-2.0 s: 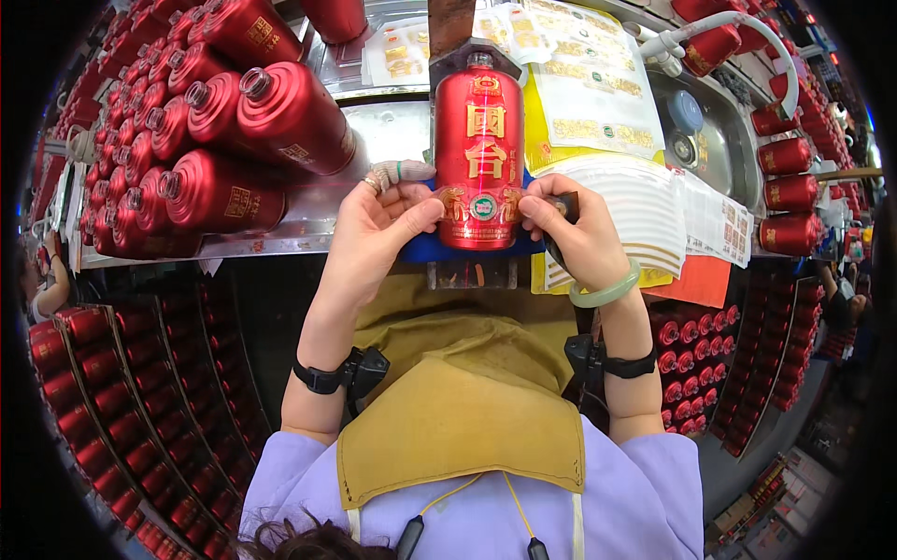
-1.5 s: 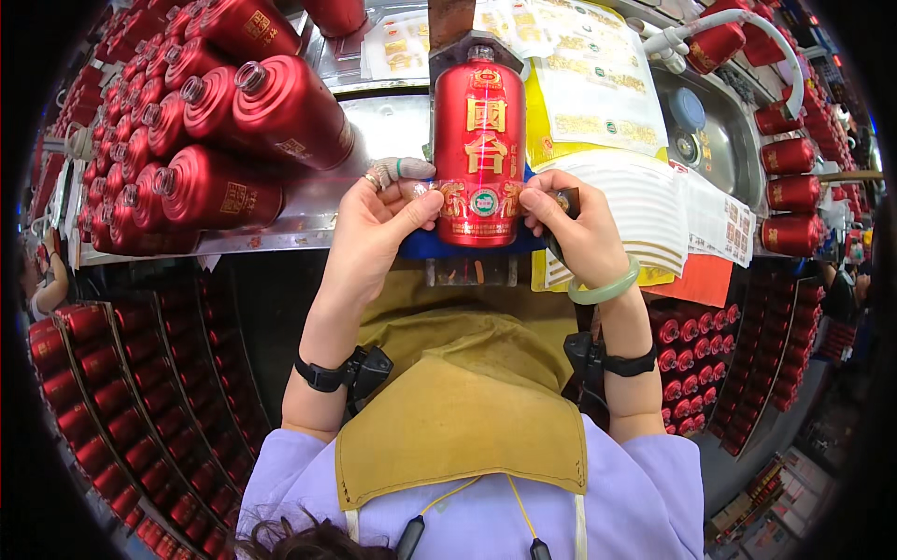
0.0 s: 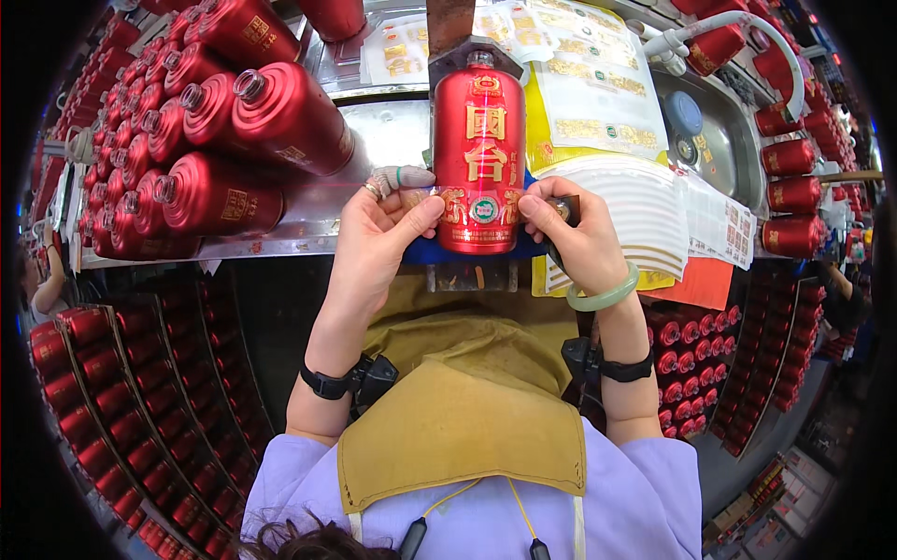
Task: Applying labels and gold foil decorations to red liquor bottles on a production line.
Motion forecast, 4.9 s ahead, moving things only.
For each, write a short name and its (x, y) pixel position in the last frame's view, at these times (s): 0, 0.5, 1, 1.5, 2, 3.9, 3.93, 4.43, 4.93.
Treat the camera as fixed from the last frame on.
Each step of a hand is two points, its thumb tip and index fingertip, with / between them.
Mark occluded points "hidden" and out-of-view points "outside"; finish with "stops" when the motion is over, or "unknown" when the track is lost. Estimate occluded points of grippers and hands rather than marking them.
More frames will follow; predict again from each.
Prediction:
dark green scraper card: (562, 218) (563, 218) (564, 218) (563, 219) (605, 195) (563, 202) (564, 204) (582, 200) (537, 193)
left hand: (438, 200)/(428, 180) (439, 201)/(428, 181) (440, 202)/(428, 182) (437, 201)/(427, 180) (441, 202)/(426, 176) (464, 245)/(434, 176) (464, 246)/(433, 177) (483, 262)/(460, 180) (458, 230)/(430, 159)
right hand: (522, 201)/(518, 205) (522, 201)/(519, 205) (522, 202)/(518, 204) (523, 204)/(519, 205) (590, 172)/(601, 150) (552, 192)/(553, 162) (562, 188)/(564, 159) (592, 192)/(597, 171) (557, 176)/(551, 152)

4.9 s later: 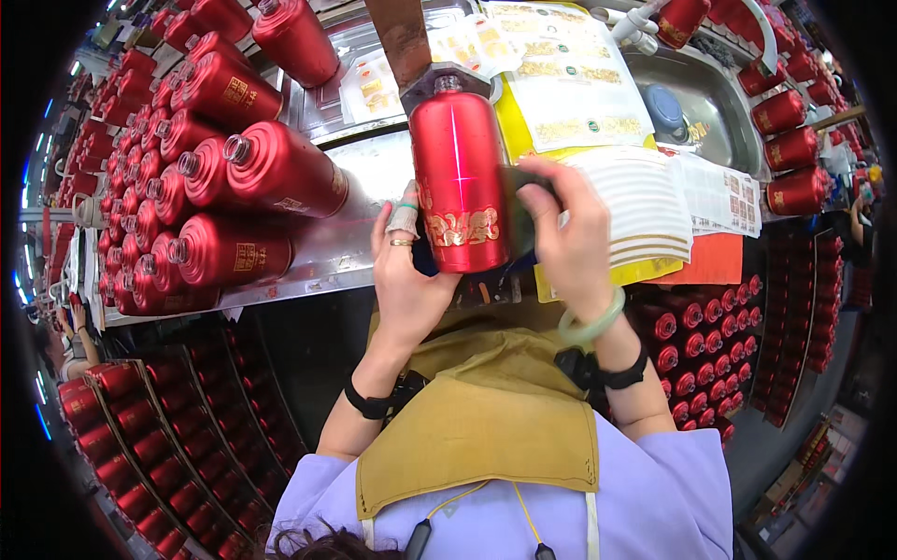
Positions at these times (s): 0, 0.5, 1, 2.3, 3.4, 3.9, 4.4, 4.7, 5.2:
dark green scraper card: (521, 204) (540, 189) (483, 187) (484, 173) (543, 197) (547, 191) (561, 186) (550, 176) (537, 200)
left hand: (457, 251)/(418, 188) (460, 256)/(404, 190) (468, 260)/(413, 193) (458, 259)/(398, 196) (458, 263)/(421, 218) (471, 272)/(468, 241) (478, 259)/(469, 209) (483, 262)/(470, 213) (448, 236)/(412, 179)
right hand: (539, 183)/(528, 161) (557, 200)/(557, 176) (502, 239)/(475, 210) (500, 179)/(495, 161) (544, 189)/(538, 161) (551, 169)/(546, 145) (576, 165)/(563, 140) (573, 159)/(562, 119) (480, 238)/(509, 181)

